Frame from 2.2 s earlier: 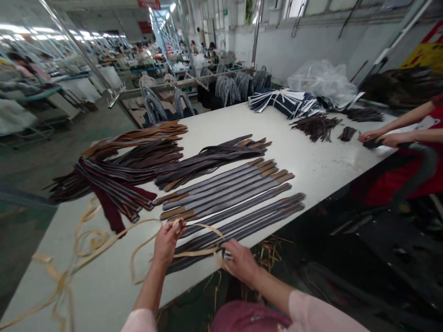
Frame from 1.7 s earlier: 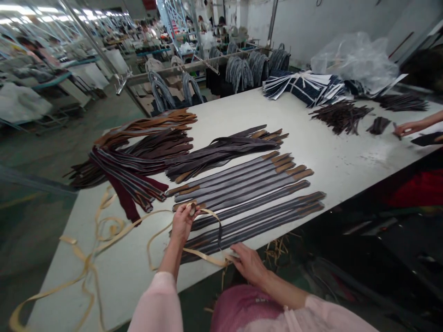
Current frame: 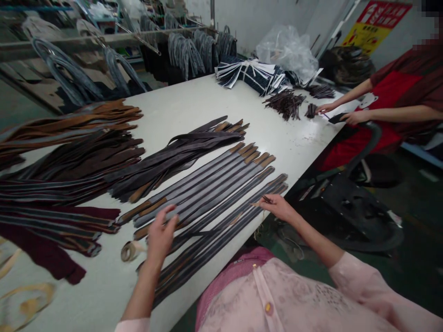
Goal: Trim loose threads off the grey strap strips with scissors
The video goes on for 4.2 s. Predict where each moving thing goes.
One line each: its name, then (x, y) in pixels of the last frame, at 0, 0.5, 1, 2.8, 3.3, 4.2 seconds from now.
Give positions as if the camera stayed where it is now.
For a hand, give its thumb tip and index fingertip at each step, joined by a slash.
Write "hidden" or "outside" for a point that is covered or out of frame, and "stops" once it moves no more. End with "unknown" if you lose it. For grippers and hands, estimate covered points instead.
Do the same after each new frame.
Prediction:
small thread scissors: (268, 199) (285, 185) (292, 183) (296, 168) (281, 157) (281, 147)
left hand: (178, 218)/(176, 207) (265, 185)/(264, 191) (277, 188)/(270, 191) (280, 167)/(275, 175) (271, 160)/(269, 165) (253, 165)/(249, 170)
right hand: (260, 204)/(261, 208) (280, 185)/(275, 188) (289, 181)/(286, 185) (293, 168)/(286, 169) (275, 161)/(273, 158) (278, 149)/(277, 152)

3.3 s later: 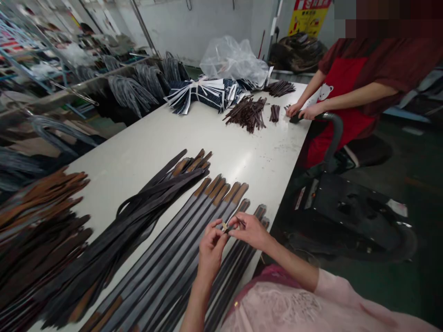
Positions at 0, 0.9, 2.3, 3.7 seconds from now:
small thread scissors: (240, 222) (249, 180) (233, 196) (236, 201)
left hand: (226, 236)/(225, 243) (219, 222)/(217, 230) (215, 228)/(214, 238) (161, 315)/(165, 316)
right hand: (232, 233)/(231, 228) (247, 184)/(247, 187) (232, 200)/(234, 201) (231, 210)/(238, 204)

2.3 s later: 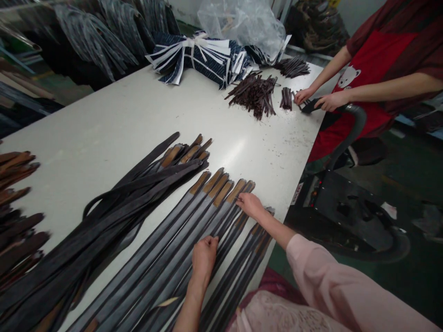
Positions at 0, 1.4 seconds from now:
left hand: (218, 238)/(217, 250) outside
right hand: (238, 203)/(240, 204) (236, 215)/(244, 207)

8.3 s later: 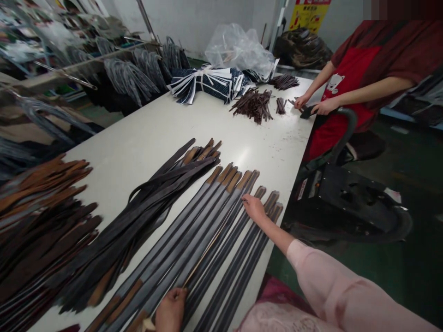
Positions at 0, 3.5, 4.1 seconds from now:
small thread scissors: (244, 200) (212, 249) (215, 248)
right hand: (245, 202)/(241, 200) (209, 261)/(215, 254) (212, 257)/(217, 251)

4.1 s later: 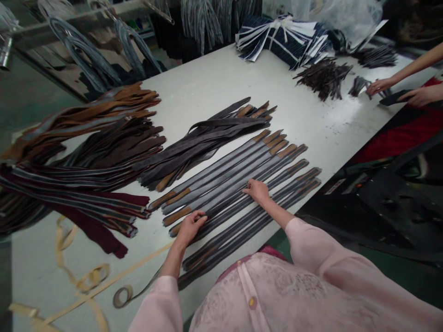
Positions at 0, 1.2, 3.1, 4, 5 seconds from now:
small thread scissors: (248, 185) (248, 186) (245, 186) (199, 219) (193, 229)
long tan backing paper strip: (87, 290) (87, 290) (87, 290) (87, 290) (76, 308)
left hand: (205, 218)/(205, 215) (179, 235)/(180, 239) (185, 233)/(183, 239) (163, 256)/(161, 260) (124, 260)/(122, 269)
right hand: (244, 190)/(249, 188) (243, 193)/(248, 190) (243, 192)/(246, 188) (197, 226)/(201, 221) (193, 236)/(196, 229)

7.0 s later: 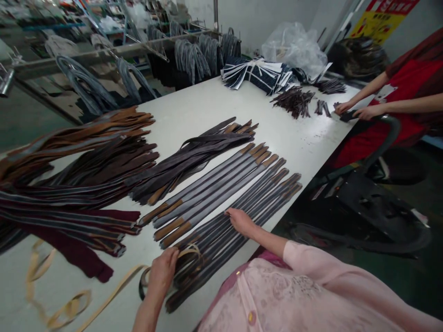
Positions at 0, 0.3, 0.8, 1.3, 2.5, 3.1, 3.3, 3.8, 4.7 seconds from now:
small thread scissors: (227, 213) (262, 179) (263, 178) (262, 167) (276, 167) (298, 182) (302, 167) (292, 161) (279, 148)
grey strap with brown ends: (235, 221) (243, 212) (253, 201) stops
grey strap with brown ends: (230, 211) (241, 202) (246, 198) (260, 179) stops
left hand: (178, 251)/(181, 251) (205, 228)/(205, 230) unknown
right hand: (233, 216)/(225, 215) (267, 182)/(260, 181) (268, 180)/(262, 179) (265, 170)/(261, 169) (270, 169)/(270, 174) (295, 181)/(290, 181) (296, 167)/(289, 168) (285, 164)/(285, 166) (275, 152)/(275, 153)

